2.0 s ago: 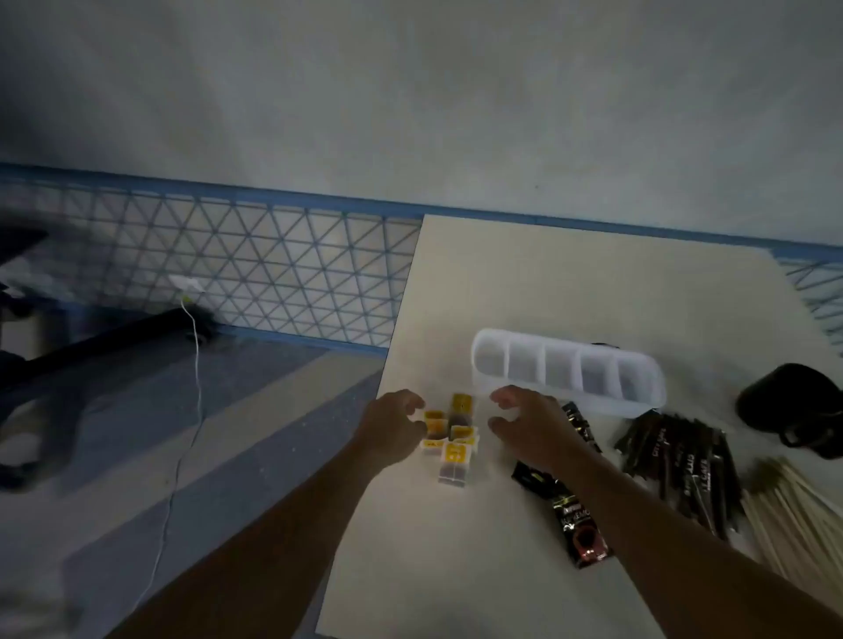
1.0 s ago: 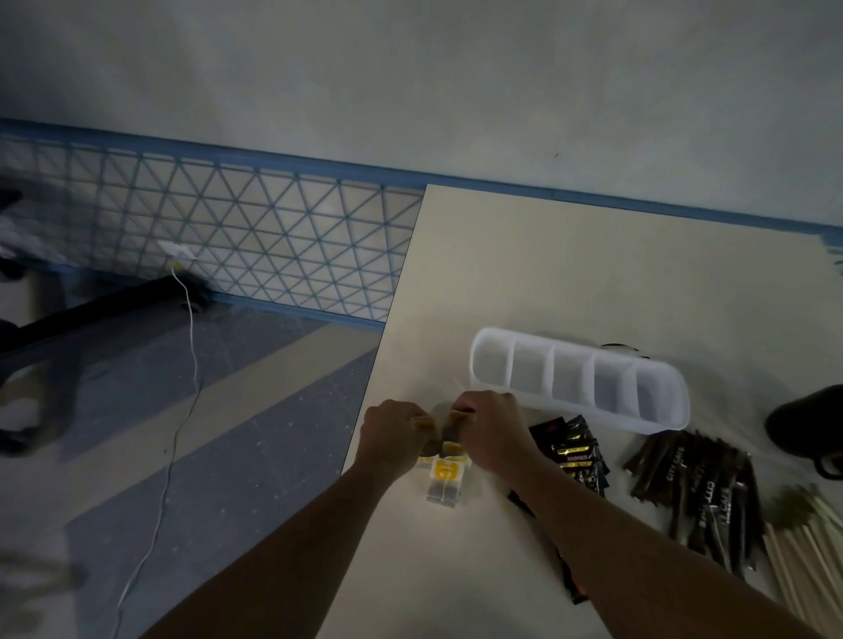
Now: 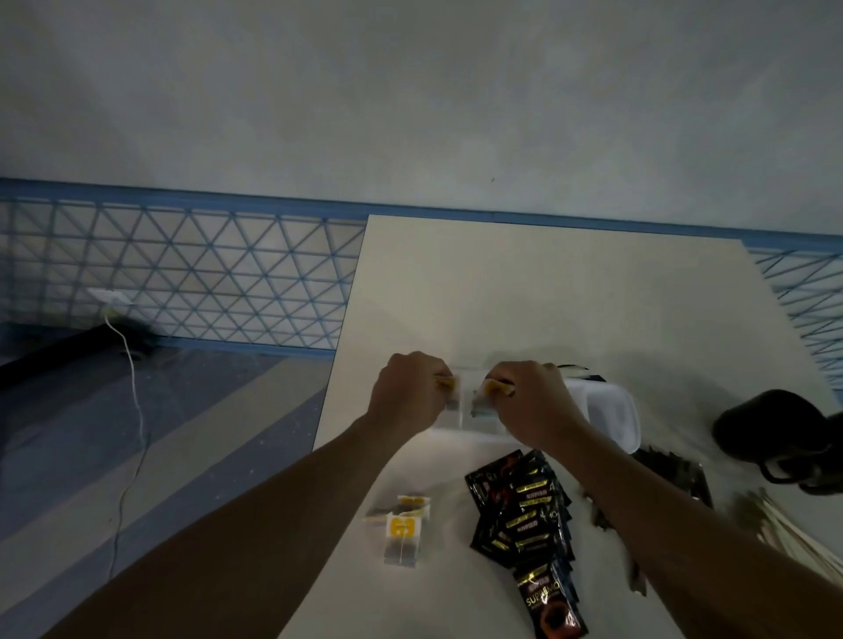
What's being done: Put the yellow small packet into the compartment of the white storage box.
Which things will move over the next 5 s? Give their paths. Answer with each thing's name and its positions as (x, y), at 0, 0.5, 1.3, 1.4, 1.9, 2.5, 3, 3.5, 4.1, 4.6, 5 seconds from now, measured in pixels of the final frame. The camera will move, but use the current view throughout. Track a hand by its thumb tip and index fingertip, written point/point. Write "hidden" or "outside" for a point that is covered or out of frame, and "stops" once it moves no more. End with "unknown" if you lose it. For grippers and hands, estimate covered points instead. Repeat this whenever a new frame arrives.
yellow-tagged tea bag: (487, 397) (474, 398) (477, 392) stops
left hand: (446, 386)/(451, 380) (434, 391)/(451, 391) (446, 382)/(451, 369) (450, 382)/(452, 373) (448, 365)/(453, 362) (437, 373)/(439, 351) (430, 373)/(437, 354) (429, 375)/(439, 359) (427, 375)/(441, 359) (433, 371)/(435, 353) (435, 372)/(436, 354)
right hand: (499, 390)/(483, 393) (486, 393)/(474, 389) (484, 393)/(482, 379) (483, 393)/(482, 376) (484, 394)/(491, 370) (479, 396)/(489, 368) (485, 400)/(487, 368) (481, 384)/(498, 387) (476, 380)/(478, 391) (481, 392)/(490, 393) (473, 410)/(482, 415)

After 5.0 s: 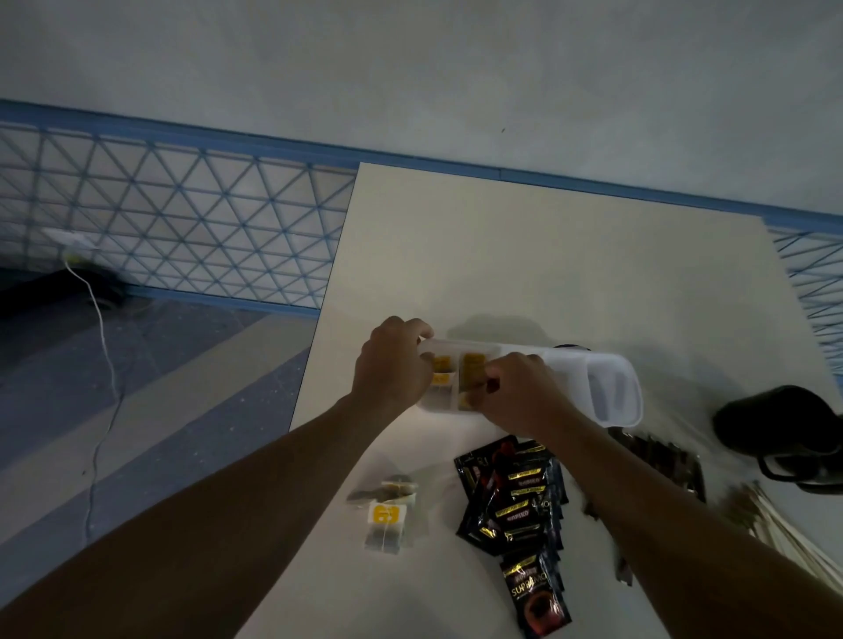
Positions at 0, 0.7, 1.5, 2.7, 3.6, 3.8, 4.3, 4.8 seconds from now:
yellow-tagged tea bag: (362, 495) (362, 495) (362, 495) (362, 495) (362, 495) (362, 494) (361, 491) (401, 416)
yellow-tagged tea bag: (398, 489) (398, 489) (398, 489) (398, 489) (398, 489) (398, 489) (402, 487) (440, 455)
left hand: (428, 349)/(430, 329) (422, 357)/(433, 336) (421, 356)/(432, 334) (422, 355)/(431, 334) (369, 427)/(382, 418) (356, 493)/(370, 473) (360, 498)/(357, 502) (406, 423)/(399, 417)
right hand: (468, 394)/(477, 398) (490, 376)/(485, 363) (475, 375)/(487, 372) (483, 368)/(477, 364) (449, 433)/(441, 424) (422, 498)/(412, 463) (409, 489)/(408, 483) (452, 446)/(449, 447)

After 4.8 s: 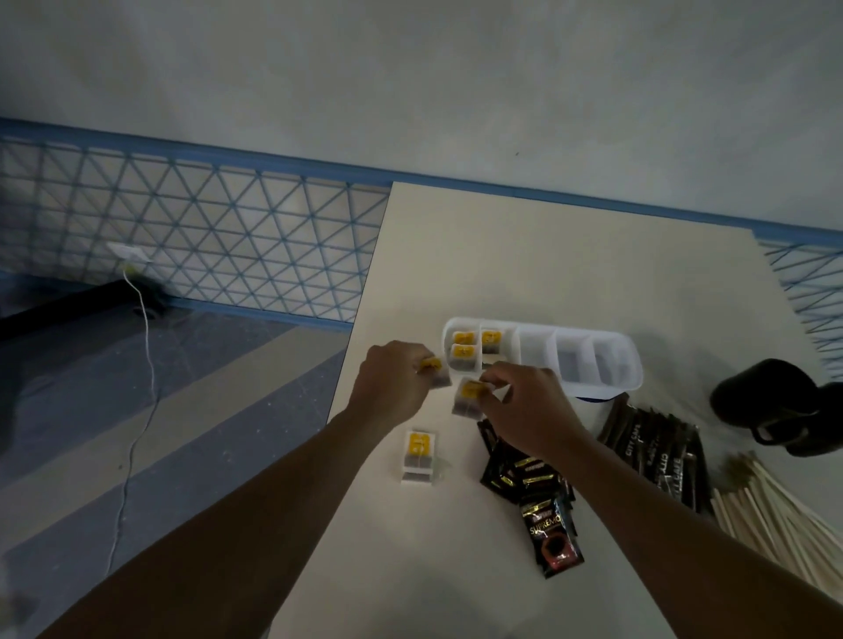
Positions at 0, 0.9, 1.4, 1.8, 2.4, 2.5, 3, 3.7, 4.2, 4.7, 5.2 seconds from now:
yellow-tagged tea bag: (436, 372) (472, 345) hidden hidden hidden hidden hidden hidden hidden hidden hidden
yellow-tagged tea bag: (470, 398) (492, 341) (469, 343) stops
yellow-tagged tea bag: (419, 453) (419, 453) (419, 453) (419, 453) (419, 453) (419, 453) (429, 449) (438, 449) (441, 449) (449, 411) (446, 385)
left hand: (442, 372)/(435, 370) (464, 339)/(476, 337) (430, 343)/(426, 342) (424, 415)/(412, 403) (422, 458)/(410, 411) (429, 461)/(413, 411) (434, 468)/(420, 418) (440, 465)/(425, 425) (435, 447)/(431, 428) (435, 407)/(439, 399) (432, 378)/(439, 373)
right hand: (480, 391)/(478, 393) (505, 337)/(504, 343) (485, 343)/(475, 344) (480, 340)/(476, 338) (478, 347)/(476, 344) (475, 347)/(472, 342) (472, 353)/(474, 349) (482, 346)/(470, 330) (479, 345)/(472, 342) (482, 327)/(474, 332) (489, 343)/(474, 329)

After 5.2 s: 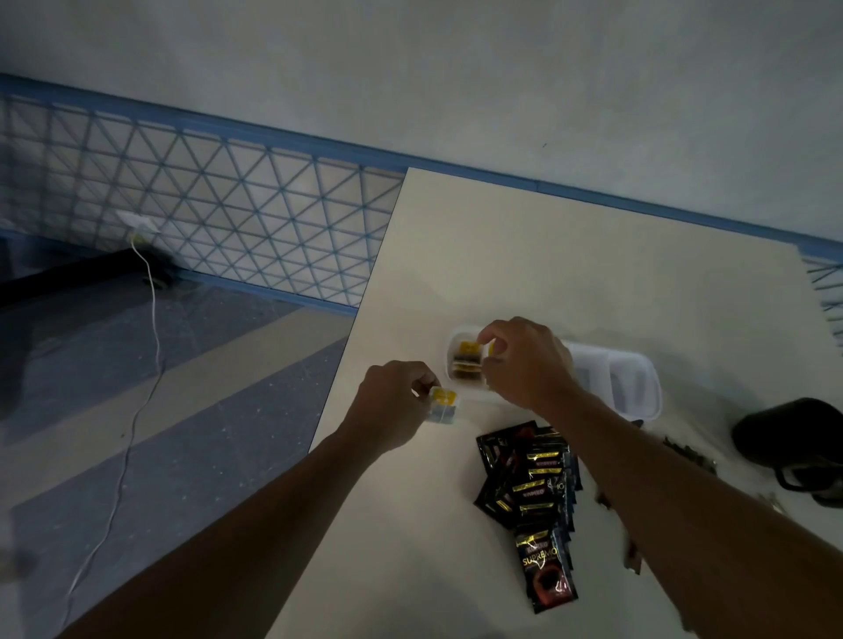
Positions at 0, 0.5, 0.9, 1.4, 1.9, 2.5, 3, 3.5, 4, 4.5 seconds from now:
yellow-tagged tea bag: (443, 404) (436, 416) (438, 415) (435, 417) (437, 417) (443, 401) (493, 356) (499, 353) (517, 359) (515, 358)
left hand: (429, 393)/(437, 387) (422, 406)/(430, 403) (425, 404)/(432, 402) (420, 407)/(428, 406) (424, 406)/(430, 404) (435, 391)/(437, 385) (480, 347)/(490, 340) (490, 345)/(494, 337) (501, 358)/(514, 350) (491, 360)/(510, 363)
right hand: (494, 359)/(479, 341) (479, 348)/(474, 353) (489, 352)/(479, 349) (469, 360)/(472, 361) (481, 340)/(479, 344) (512, 345)/(503, 331) (515, 379)/(511, 355) (509, 355)/(512, 354) (534, 338)/(521, 336) (525, 343)/(519, 345)

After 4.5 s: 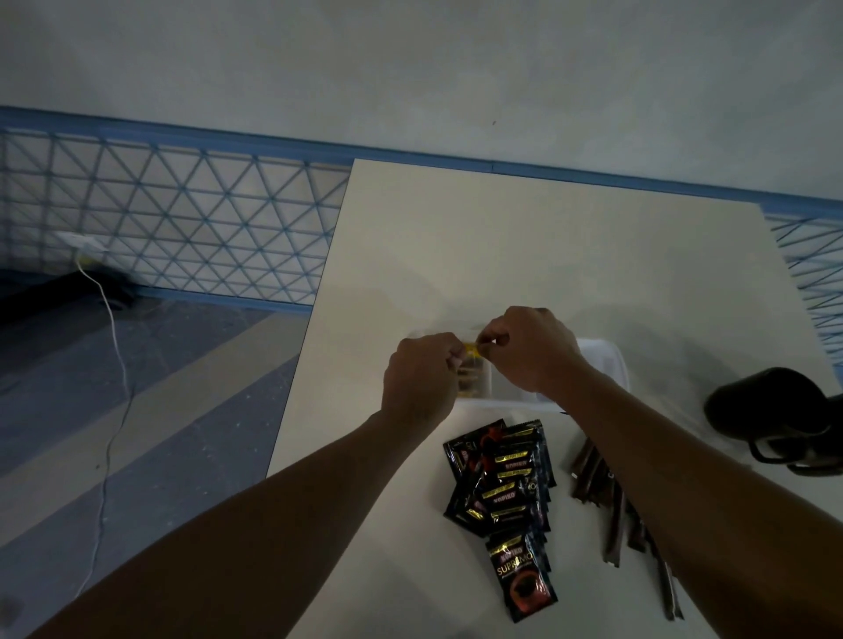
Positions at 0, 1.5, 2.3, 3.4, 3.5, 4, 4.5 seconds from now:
yellow-tagged tea bag: (473, 358) (463, 349) (457, 352) (461, 353) (460, 358) stops
left hand: (445, 365)/(466, 366) (403, 361)/(403, 342) (409, 356)/(406, 339) (405, 358)/(402, 343) (406, 358)/(403, 342) (403, 359)/(396, 342) (404, 365)/(399, 349)
right hand: (483, 341)/(477, 343) (486, 330)/(478, 336) (472, 349)/(468, 336) (478, 334)/(470, 339) (478, 342)/(468, 345) (473, 370)/(469, 364) (471, 380)/(465, 378)

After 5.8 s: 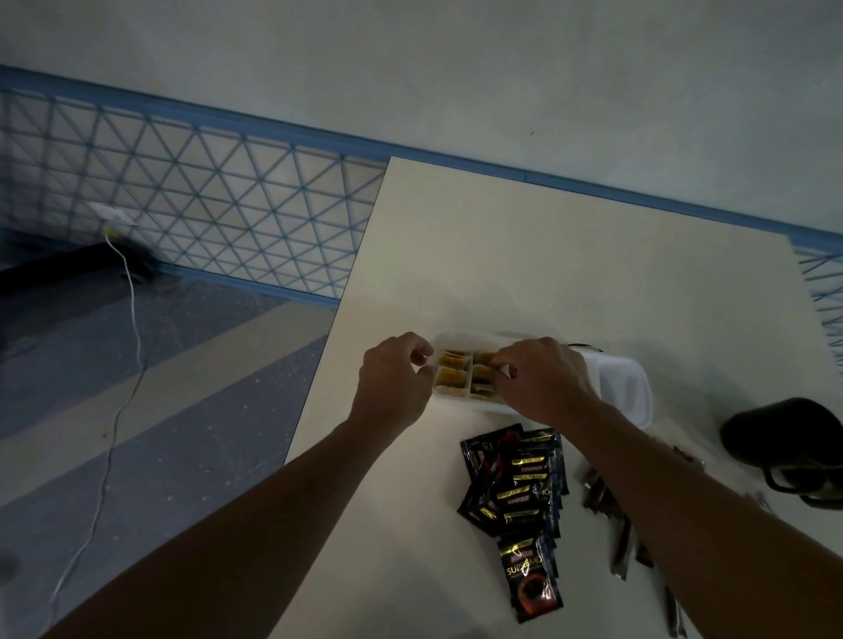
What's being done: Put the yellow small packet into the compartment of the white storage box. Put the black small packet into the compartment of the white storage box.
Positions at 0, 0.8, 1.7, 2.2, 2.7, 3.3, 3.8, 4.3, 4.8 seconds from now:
left hand: (433, 364)/(430, 350) (435, 361)/(427, 343) (436, 364)/(424, 345) (434, 365)/(424, 346) (439, 364)/(424, 344) (435, 370)/(424, 346) (432, 370)/(425, 348) (432, 372)/(422, 349) (435, 365)/(417, 339)
right hand: (494, 369)/(490, 369) (499, 379)/(494, 352) (498, 352)/(498, 354) (503, 364)/(499, 354) (498, 388)/(499, 376) (494, 367)/(489, 354) (503, 361)/(494, 369) (504, 380)/(498, 360) (524, 381)/(517, 355)

